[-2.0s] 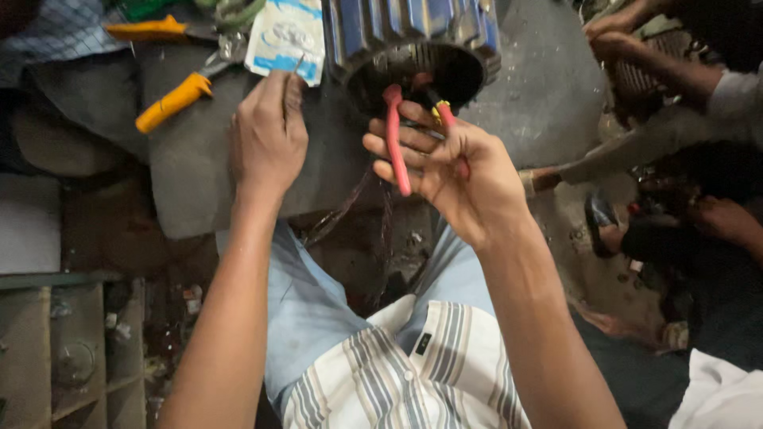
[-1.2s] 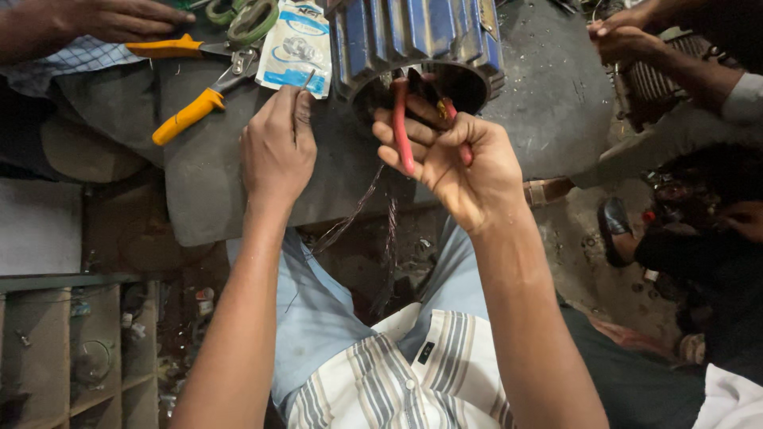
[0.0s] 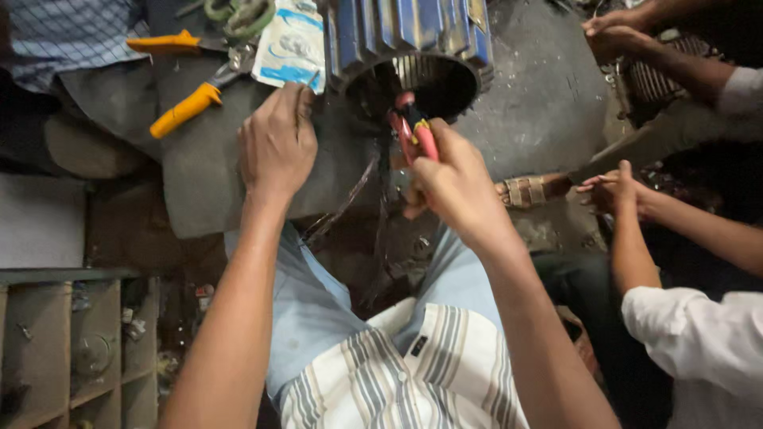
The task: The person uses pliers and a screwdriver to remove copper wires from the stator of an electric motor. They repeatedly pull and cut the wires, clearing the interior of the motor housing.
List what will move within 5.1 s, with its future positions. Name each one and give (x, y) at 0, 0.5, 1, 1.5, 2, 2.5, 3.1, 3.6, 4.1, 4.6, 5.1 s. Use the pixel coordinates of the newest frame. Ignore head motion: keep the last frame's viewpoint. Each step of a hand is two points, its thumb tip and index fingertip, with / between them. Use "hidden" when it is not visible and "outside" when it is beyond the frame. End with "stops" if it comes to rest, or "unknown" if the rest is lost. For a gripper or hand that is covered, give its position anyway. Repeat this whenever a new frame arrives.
red-handled pliers: (410, 119) (419, 100) (415, 94) (422, 103) (455, 159) (570, 178) (500, 86) stops
small yellow-handled screwdriver: (311, 82) hidden hidden hidden hidden hidden (274, 107) (428, 173) (430, 128) (426, 126) (418, 126)
bundle of copper wires: (381, 203) (383, 206) (383, 206) (389, 188) (385, 179) stops
left hand: (306, 89)/(302, 94) (307, 93)/(303, 90) (306, 90)/(300, 97) (307, 90)/(303, 96) (309, 94)/(305, 93) (309, 100)/(306, 99) (294, 93)/(291, 88) (407, 148)/(423, 137) (385, 151)/(371, 163) (380, 155)/(368, 155) (375, 152)/(365, 150)
right hand: (420, 164)/(412, 153) (446, 121)/(404, 104) (432, 121)/(400, 90) (424, 166)/(421, 136) (477, 222)/(458, 185) (577, 264)/(559, 211) (489, 117)/(507, 89) (419, 194)/(422, 161) (431, 135)/(440, 126) (431, 132)/(432, 114) (423, 128)/(426, 118)

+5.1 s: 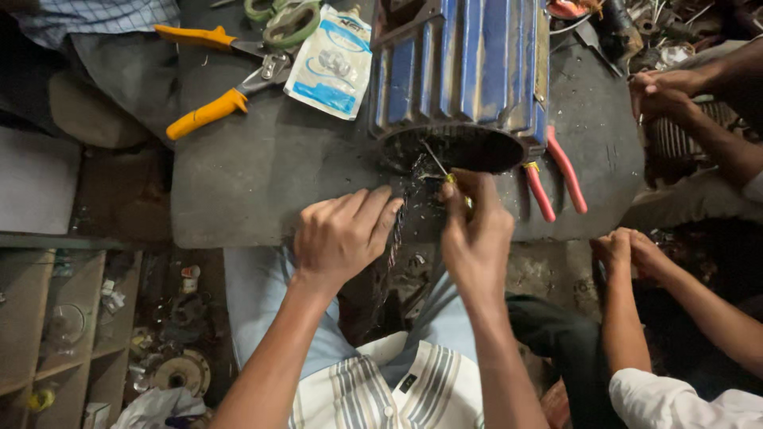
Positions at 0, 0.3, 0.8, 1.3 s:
small yellow-handled screwdriver: (448, 178) (446, 167) (438, 153) hidden
right hand: (452, 182)/(457, 171) (451, 169)/(450, 173) (447, 160)/(444, 164) (434, 135)/(440, 126)

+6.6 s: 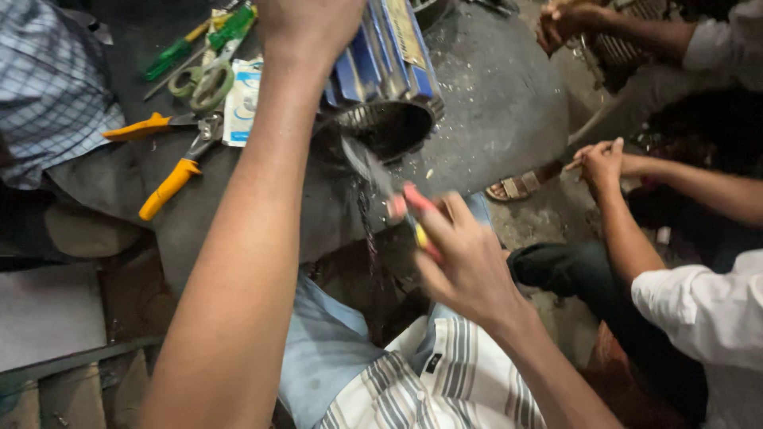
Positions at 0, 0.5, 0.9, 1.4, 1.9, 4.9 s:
red-handled pliers: (405, 203) (394, 277) (460, 297) (445, 114) stops
small yellow-handled screwdriver: hidden hidden hidden (341, 267) (398, 178) (374, 161)
right hand: (428, 252)/(411, 207) (425, 322)/(403, 280) (497, 334)/(468, 296) (432, 186)/(433, 154) (406, 197)/(408, 183) (383, 162)/(392, 191)

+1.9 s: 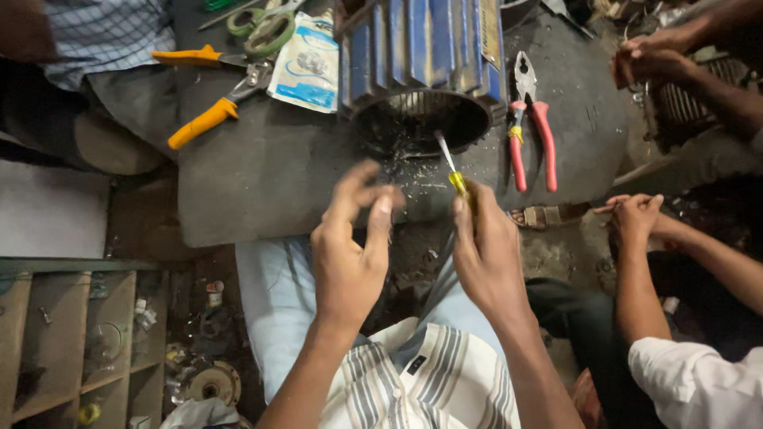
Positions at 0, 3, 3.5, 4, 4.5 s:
small yellow-handled screwdriver: (455, 176) (432, 151) (430, 159) (430, 173) hidden
right hand: (459, 198)/(462, 183) (442, 155)/(441, 186) (423, 145)/(434, 180) (426, 145)/(426, 169) (423, 101)/(427, 115)

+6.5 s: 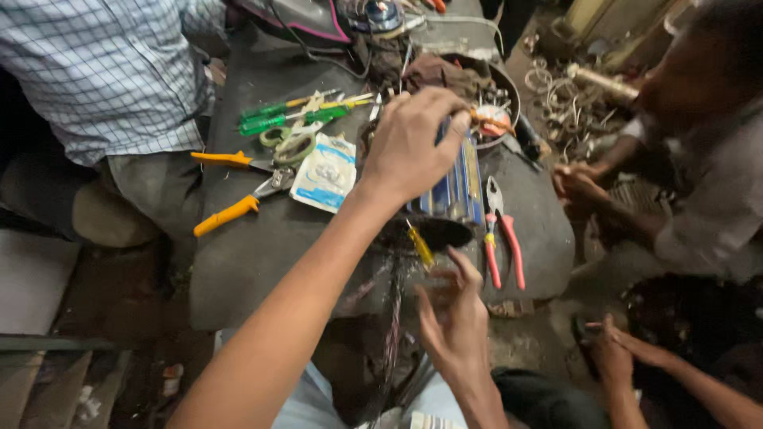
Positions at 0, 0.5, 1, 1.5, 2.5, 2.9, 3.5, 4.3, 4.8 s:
red-handled pliers: (500, 229) (500, 229) (501, 226) (499, 314) (442, 274) (449, 261) (451, 259) (435, 266) (435, 276)
small yellow-handled screwdriver: (418, 242) (436, 354) (430, 263) (379, 281) (366, 277) (362, 279) (360, 278) (449, 81) (461, 84)
left hand: (464, 116)/(461, 109) (416, 349)/(415, 336) (429, 280)/(404, 266) (390, 282)/(371, 290) (378, 282)/(361, 288) (377, 283)/(360, 288) (377, 286)/(357, 291) (458, 95)/(433, 88) (469, 98)/(439, 97)
right hand: (426, 281)/(446, 255) (466, 342)/(481, 319) (481, 258)/(514, 235) (500, 357)/(486, 324) (472, 300)/(446, 278) (480, 273)/(450, 263) (492, 279)/(457, 269) (460, 297)/(440, 281) (445, 308)/(447, 297)

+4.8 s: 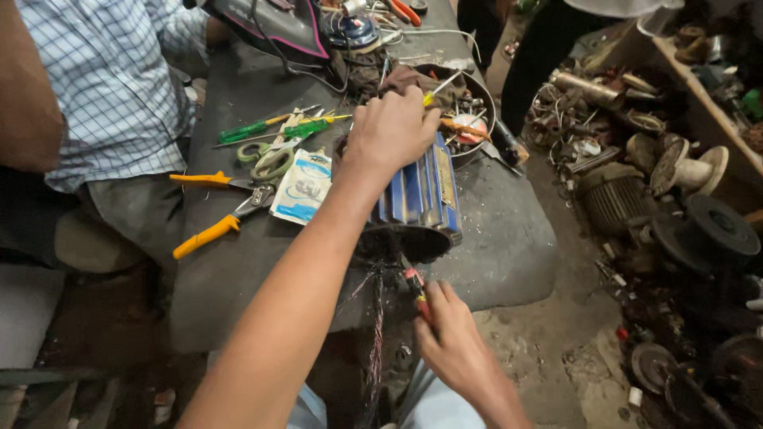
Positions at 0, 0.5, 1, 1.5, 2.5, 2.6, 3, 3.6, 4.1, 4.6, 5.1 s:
red-handled pliers: (414, 284) (420, 278) (413, 271) (414, 284) (413, 274) (415, 272) (415, 277) (413, 267) (413, 271) (417, 261) (414, 250)
right hand: (424, 316)/(426, 304) (447, 280)/(428, 288) (420, 302)/(421, 289) (436, 305)/(416, 289) (419, 302)/(429, 300) (421, 304)/(421, 296) (436, 291)/(423, 287) (428, 287)/(416, 278) (421, 289)/(411, 286) (435, 279)/(418, 271) (418, 274)/(419, 270)

